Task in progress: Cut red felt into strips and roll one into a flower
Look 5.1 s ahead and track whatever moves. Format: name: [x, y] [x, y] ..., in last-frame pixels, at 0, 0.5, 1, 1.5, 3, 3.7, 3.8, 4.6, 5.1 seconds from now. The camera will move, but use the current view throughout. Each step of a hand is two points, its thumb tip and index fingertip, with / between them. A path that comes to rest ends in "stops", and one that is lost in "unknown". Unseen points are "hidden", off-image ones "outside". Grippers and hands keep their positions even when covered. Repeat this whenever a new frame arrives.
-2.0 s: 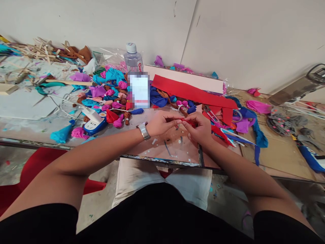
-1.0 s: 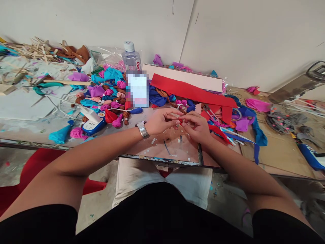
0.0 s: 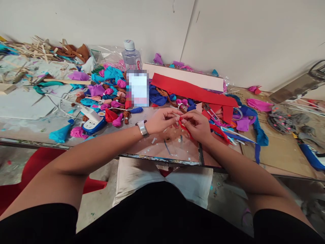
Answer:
left hand: [182, 119]/[183, 116] [181, 121]/[182, 116] [183, 121]/[180, 120] [183, 123]/[179, 123] [183, 124]/[184, 122] [182, 122]/[179, 122] [182, 122]/[179, 122] [182, 122]/[183, 121] [182, 120]/[182, 119]

